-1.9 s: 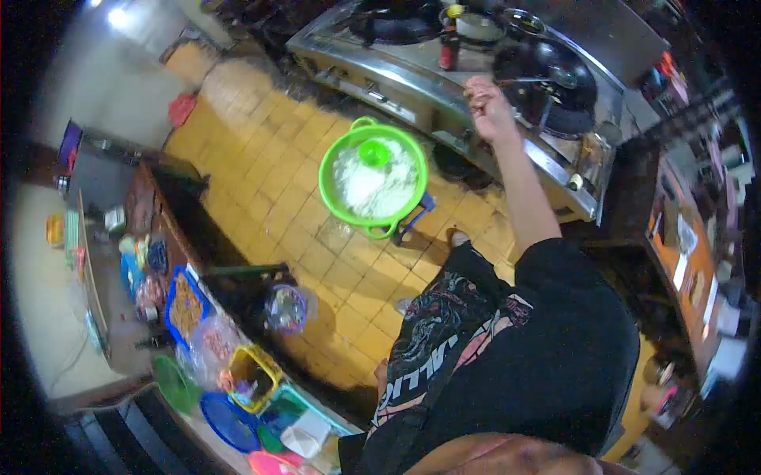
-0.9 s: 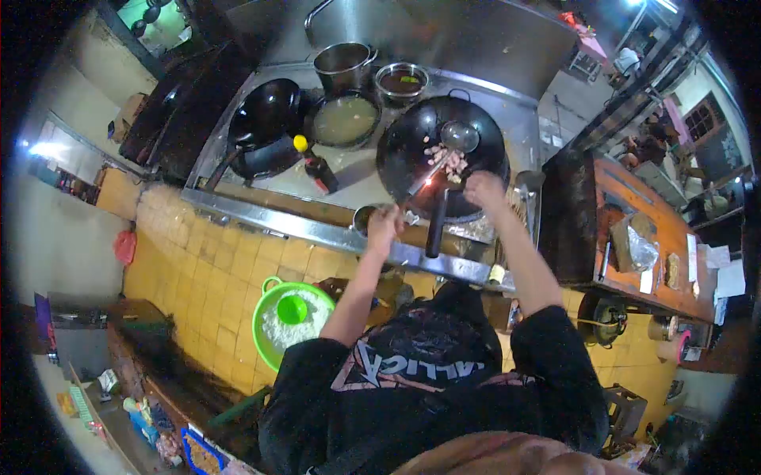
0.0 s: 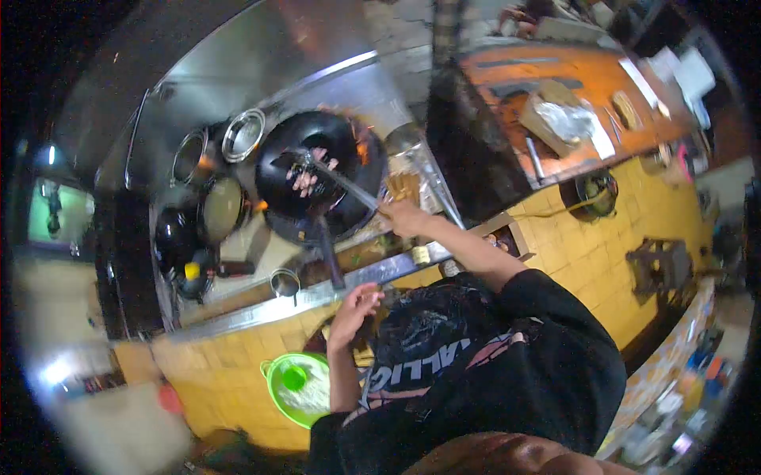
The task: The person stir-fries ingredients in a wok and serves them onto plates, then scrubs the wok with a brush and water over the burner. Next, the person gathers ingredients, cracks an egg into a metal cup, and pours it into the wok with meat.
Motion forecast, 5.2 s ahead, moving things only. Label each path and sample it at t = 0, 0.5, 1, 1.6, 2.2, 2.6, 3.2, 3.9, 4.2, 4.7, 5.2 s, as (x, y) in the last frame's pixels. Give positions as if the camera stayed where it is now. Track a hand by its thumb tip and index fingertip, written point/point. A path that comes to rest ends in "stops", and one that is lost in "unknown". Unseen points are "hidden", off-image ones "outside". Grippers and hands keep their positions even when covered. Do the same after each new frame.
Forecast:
clear plastic bag of eggs: hidden hidden hidden hidden outside outside outside outside outside (295, 447) (446, 359)
left hand: (375, 293)/(376, 284) (442, 280)/(436, 275) (422, 325)/(416, 323) (490, 405)/(492, 405) (426, 443)/(429, 440) (424, 426)/(430, 422) (387, 441)/(391, 440) (397, 449)/(400, 444) (413, 438)/(412, 435) (409, 433)/(413, 433) (341, 433)/(338, 430)
right hand: (390, 218)/(383, 203) (585, 133)/(582, 122) (513, 176)/(509, 169) (418, 265)/(407, 251) (347, 305)/(341, 297) (263, 422)/(254, 421) outside outside outside (289, 455)/(283, 449) (448, 369)/(453, 360)

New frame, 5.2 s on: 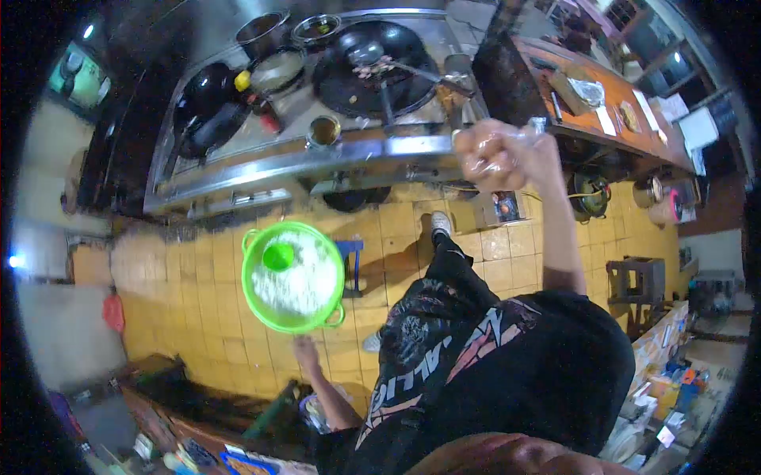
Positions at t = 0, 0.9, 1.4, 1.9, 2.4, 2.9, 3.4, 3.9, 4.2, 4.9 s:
clear plastic bag of eggs: (490, 154) (571, 80) (579, 81) (581, 82) (579, 81) (577, 80) (568, 77) stops
left hand: (307, 334)/(304, 331) (569, 69)/(568, 60) (575, 73)/(579, 68) (577, 72)/(581, 71) (571, 67)/(575, 67) (566, 65)/(567, 63) (504, 83)/(502, 76) (383, 147)/(375, 145) (366, 166)/(356, 164) (354, 173)/(347, 171)
right hand: (506, 123)/(506, 127) (583, 78)/(583, 75) (580, 77)/(580, 73) (579, 77)/(580, 77) (581, 78)/(582, 74) (579, 76)/(579, 73) (559, 74)/(556, 64) stops

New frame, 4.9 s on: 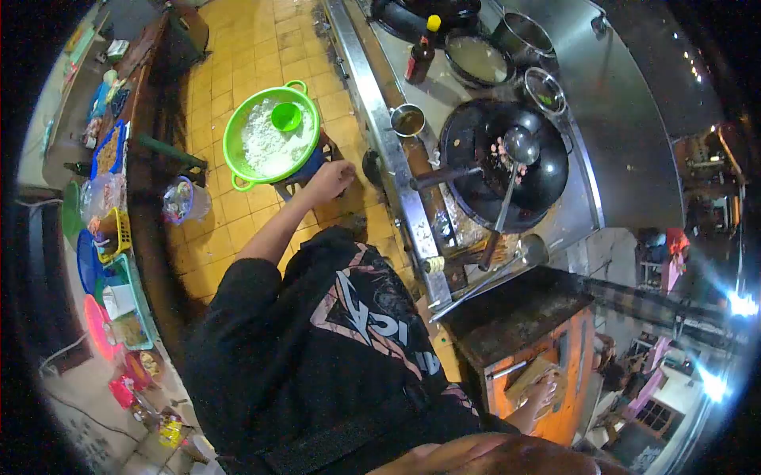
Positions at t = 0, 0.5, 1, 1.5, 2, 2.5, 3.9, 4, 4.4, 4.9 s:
metal cup with handle: (407, 120) (407, 121) (406, 122) (411, 128) (368, 165) (376, 215) (403, 270) (387, 251) (348, 185) (391, 113)
brown egg: hidden hidden (511, 341) (437, 221) (440, 207) (377, 207) hidden hidden hidden hidden
left hand: (350, 175)/(352, 167) (389, 135)/(389, 104) (390, 120)/(402, 99) (395, 118)/(404, 113) (351, 163)/(356, 163) (359, 217)/(362, 218) (395, 281)/(396, 266) (377, 251)/(375, 238) (330, 178)/(337, 161) (376, 95)/(384, 81)
right hand: (541, 377)/(552, 375) (545, 386)/(554, 386) (519, 341)/(523, 327) (438, 211)/(446, 215) (434, 198)/(440, 199) (372, 204)/(385, 203) (396, 294)/(405, 286) (399, 278)/(404, 272) (369, 206)/(366, 203) (412, 117)/(411, 118)

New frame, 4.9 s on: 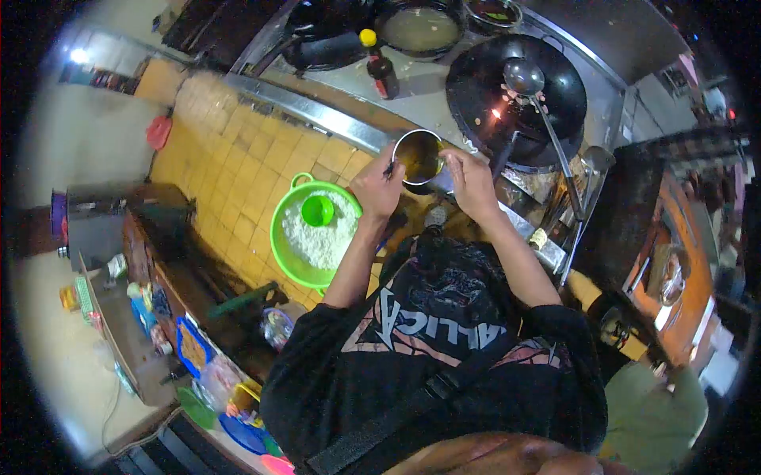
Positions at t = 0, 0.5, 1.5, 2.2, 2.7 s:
long-handled metal ladle with wooden grip: (552, 134) (552, 134) (551, 133) (558, 149) (558, 143)
metal cup with handle: (419, 157) (469, 122) (483, 97) (529, 51) (531, 50)
left hand: (398, 159)/(393, 141) (449, 115)/(453, 99) (455, 85)/(451, 81) (530, 47)/(534, 40) (525, 44)/(522, 32)
right hand: (451, 157)/(447, 155) (496, 134)/(492, 130) (574, 183)/(577, 171) (570, 205)/(575, 193) (567, 194)/(572, 186)

